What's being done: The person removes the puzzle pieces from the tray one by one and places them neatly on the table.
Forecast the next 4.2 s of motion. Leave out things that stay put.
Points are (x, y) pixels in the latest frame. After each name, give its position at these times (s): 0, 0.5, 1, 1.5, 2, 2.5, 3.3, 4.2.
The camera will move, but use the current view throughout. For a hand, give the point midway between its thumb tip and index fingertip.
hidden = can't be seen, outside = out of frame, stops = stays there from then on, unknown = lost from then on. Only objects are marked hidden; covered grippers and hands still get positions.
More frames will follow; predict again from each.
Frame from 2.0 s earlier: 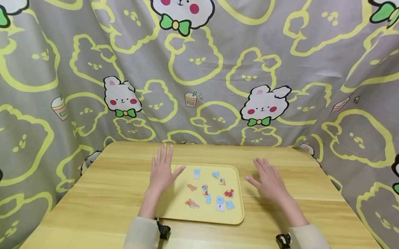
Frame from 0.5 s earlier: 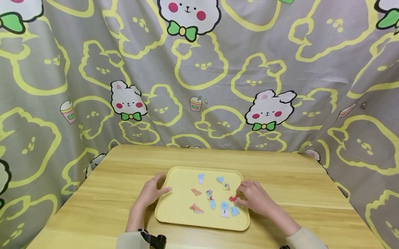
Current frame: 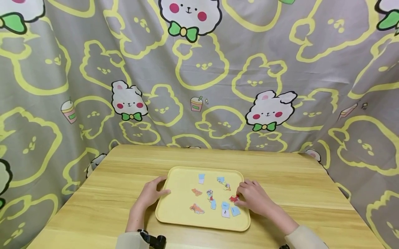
red puzzle piece: (234, 199) (234, 201) (233, 196) (234, 189) (236, 188) (243, 188) (258, 190) (258, 196)
right hand: (237, 202) (237, 203) (235, 199) (237, 192) (239, 191) (245, 191) (261, 193) (262, 199)

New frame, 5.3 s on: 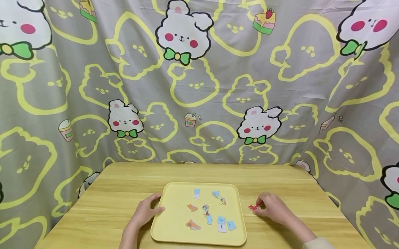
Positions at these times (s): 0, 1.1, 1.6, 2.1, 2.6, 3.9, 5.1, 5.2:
small light blue puzzle piece: (231, 225) (231, 225) (231, 225) (231, 225) (232, 225) (237, 204) (255, 200) (257, 200)
right hand: (257, 211) (239, 216) (232, 227) (232, 230) (233, 229) (238, 208) (256, 205) (258, 205)

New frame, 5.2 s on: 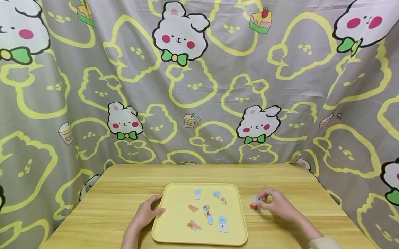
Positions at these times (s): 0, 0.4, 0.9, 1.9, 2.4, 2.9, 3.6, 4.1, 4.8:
small light blue puzzle piece: (257, 199) (262, 200) (266, 201) (267, 207) hidden hidden (267, 208) stops
right hand: (258, 204) (264, 204) (268, 205) (268, 209) (261, 207) (245, 211) (228, 222) (222, 228) (221, 224)

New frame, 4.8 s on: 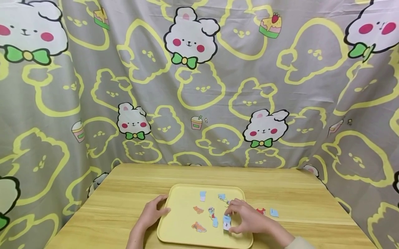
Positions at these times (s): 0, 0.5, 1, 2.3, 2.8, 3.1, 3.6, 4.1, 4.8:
blue and white puzzle piece with dark mark: (227, 223) (228, 215) (238, 212) (270, 211) (277, 212) (283, 212) (286, 213) stops
right hand: (227, 226) (229, 217) (238, 214) (271, 214) (279, 214) (284, 215) (288, 216) stops

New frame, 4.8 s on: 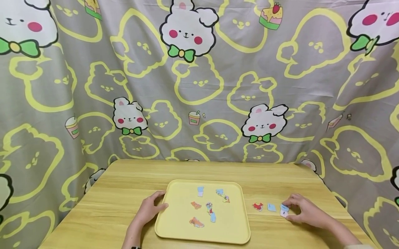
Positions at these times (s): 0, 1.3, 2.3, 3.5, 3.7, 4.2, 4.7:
right hand: (285, 214) (265, 201) (235, 195) (223, 199) (224, 199) (222, 198) (223, 192)

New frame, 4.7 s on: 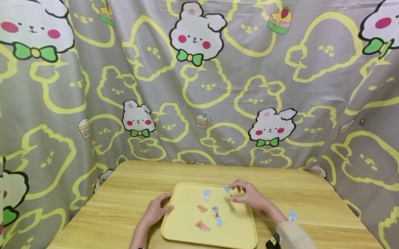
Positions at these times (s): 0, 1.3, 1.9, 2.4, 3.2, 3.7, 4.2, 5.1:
long blue and yellow puzzle piece: (229, 192) (244, 193) (258, 195) (267, 198) (287, 204) (296, 208) (304, 211) (305, 216)
right hand: (230, 195) (245, 196) (259, 197) (270, 201) (290, 209) (299, 212) (307, 214) (308, 220)

